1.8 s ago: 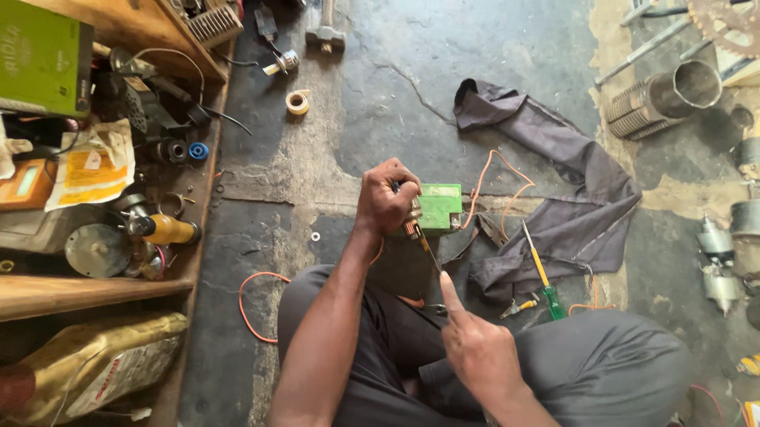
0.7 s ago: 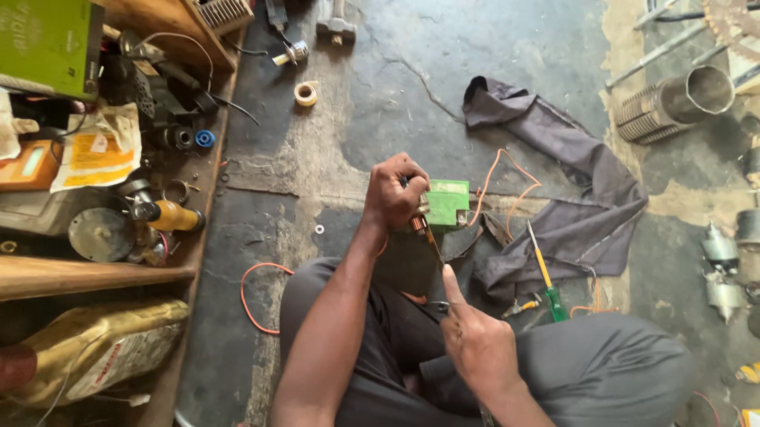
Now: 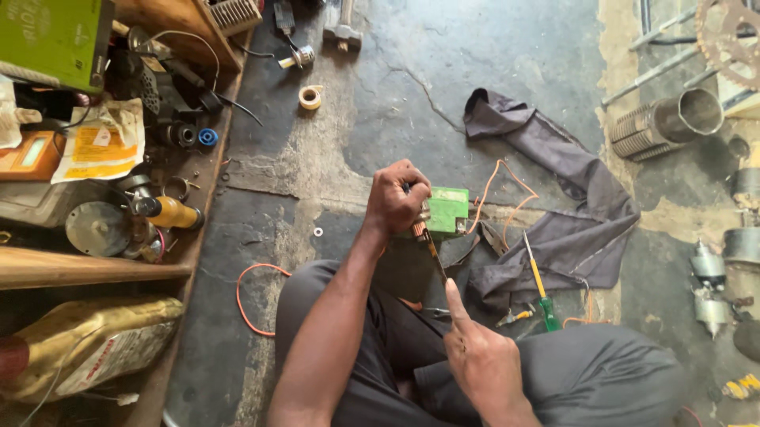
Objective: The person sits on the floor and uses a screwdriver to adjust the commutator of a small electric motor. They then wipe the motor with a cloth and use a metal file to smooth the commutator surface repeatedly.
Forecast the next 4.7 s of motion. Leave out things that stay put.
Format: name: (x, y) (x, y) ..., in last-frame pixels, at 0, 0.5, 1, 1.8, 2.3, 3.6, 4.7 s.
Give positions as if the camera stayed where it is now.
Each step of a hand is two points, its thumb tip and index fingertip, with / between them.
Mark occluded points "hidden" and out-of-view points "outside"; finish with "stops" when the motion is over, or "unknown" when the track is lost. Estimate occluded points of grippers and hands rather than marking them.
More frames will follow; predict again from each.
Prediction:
motor armature with copper commutator: (419, 218) (417, 218) (419, 217) (419, 218) (418, 214) (416, 210) (412, 199)
worn yellow hacksaw blade (file): (443, 274) (438, 267) (440, 268) (442, 276) (438, 267) (488, 293) (448, 283)
right hand: (451, 324)/(448, 274) (452, 323)/(449, 275) (450, 323)/(448, 275) (449, 326)/(447, 276) (447, 327)/(448, 278) (481, 298)/(501, 260) (455, 317)/(457, 269)

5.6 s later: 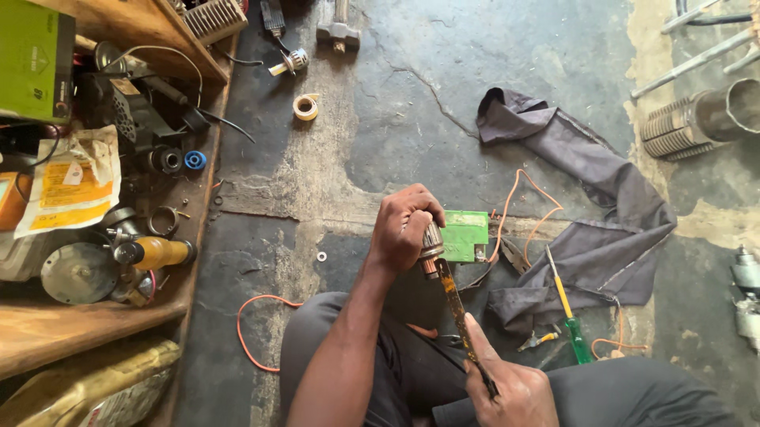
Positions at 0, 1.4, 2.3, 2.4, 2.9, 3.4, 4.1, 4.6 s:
worn yellow hacksaw blade (file): (462, 327) (460, 309) (456, 310) (459, 312) (458, 312) (456, 310) (502, 348) (520, 379)
right hand: (471, 365)/(470, 322) (473, 368)/(466, 321) (471, 367)/(464, 325) (472, 368)/(464, 325) (471, 367)/(463, 322) (470, 365)/(463, 320) (495, 365)/(523, 308) (516, 349)/(506, 317)

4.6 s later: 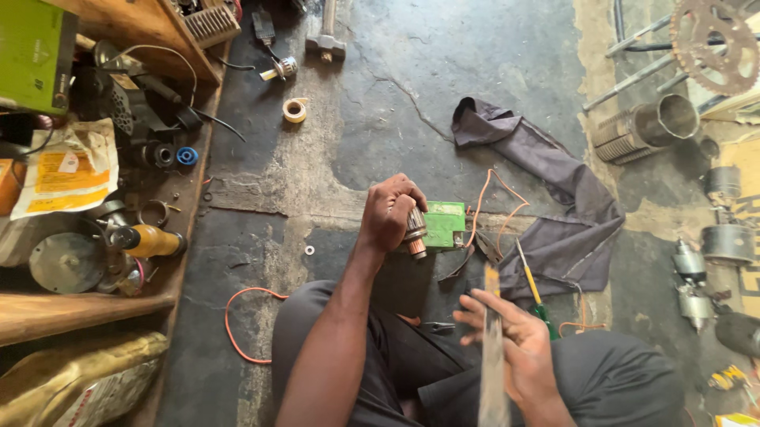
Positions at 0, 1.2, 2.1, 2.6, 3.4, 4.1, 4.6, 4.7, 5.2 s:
worn yellow hacksaw blade (file): (493, 350) (549, 303) (487, 319) (483, 315) (479, 309) (460, 315) (459, 320) stops
left hand: (408, 201)/(420, 206) (406, 195)/(417, 201) (407, 191)/(418, 198) stops
right hand: (488, 322)/(478, 296) (506, 265)/(517, 261) (455, 277)/(465, 253) (441, 267)/(451, 250) (444, 264)/(449, 252) (439, 271)/(446, 260) (440, 280)/(447, 269) stops

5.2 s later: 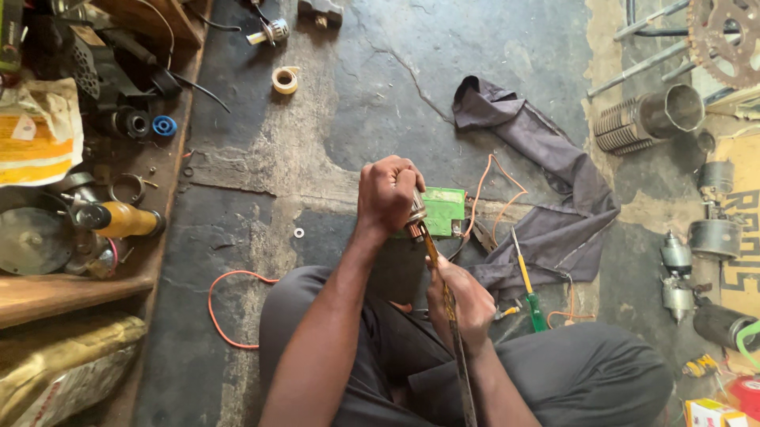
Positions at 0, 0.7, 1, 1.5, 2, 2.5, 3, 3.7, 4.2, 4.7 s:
worn yellow hacksaw blade (file): (455, 323) (512, 313) (483, 307) (465, 310) (448, 320) (446, 328) (442, 329) (442, 332) (437, 329) (446, 333)
left hand: (409, 174)/(418, 185) (408, 185)/(419, 192) (409, 186)/(420, 193) (408, 186)/(420, 193) (405, 187)/(418, 194) (405, 191)/(419, 198) stops
right hand: (436, 277)/(444, 267) (484, 274)/(492, 250) (460, 279)/(465, 257) (447, 278)/(453, 259) (437, 278)/(440, 265) (434, 285)/(439, 273) (433, 285)/(436, 272) stops

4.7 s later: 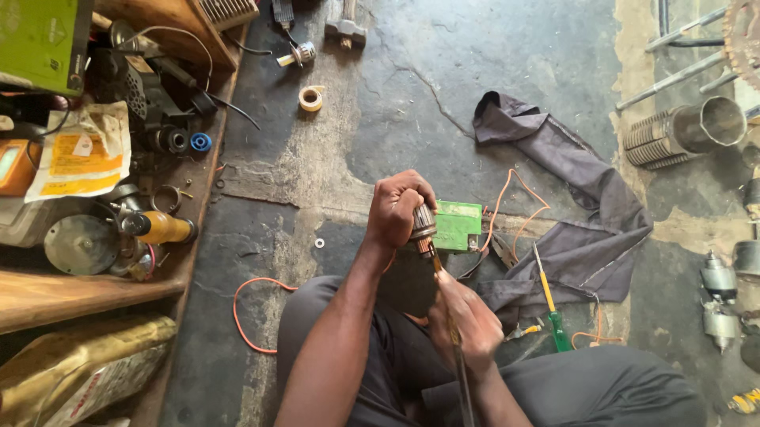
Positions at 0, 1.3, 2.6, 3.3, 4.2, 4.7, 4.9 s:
worn yellow hacksaw blade (file): (455, 336) (467, 334) (497, 308) (456, 319) (451, 326) stops
right hand: (441, 292)/(443, 273) (449, 292)/(452, 272) (465, 281)/(468, 261) (441, 286)/(449, 269) (438, 288)/(446, 275) stops

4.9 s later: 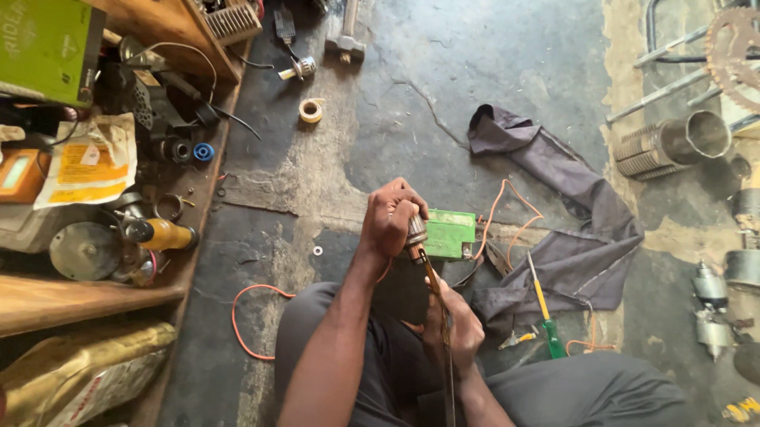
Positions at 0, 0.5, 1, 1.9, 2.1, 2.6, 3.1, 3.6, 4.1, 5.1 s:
worn yellow hacksaw blade (file): (445, 336) (444, 337) (447, 339) (448, 340) (444, 338) (444, 339) (449, 343) (444, 339) (447, 339) (500, 310)
right hand: (432, 298)/(440, 287) (431, 296)/(440, 286) (431, 301)/(439, 288) (432, 299)/(439, 285) (431, 301)/(439, 284) (432, 300)/(437, 284) (436, 293)/(439, 278) (429, 293)/(436, 285) (432, 292)/(439, 280) (472, 284)/(477, 264)

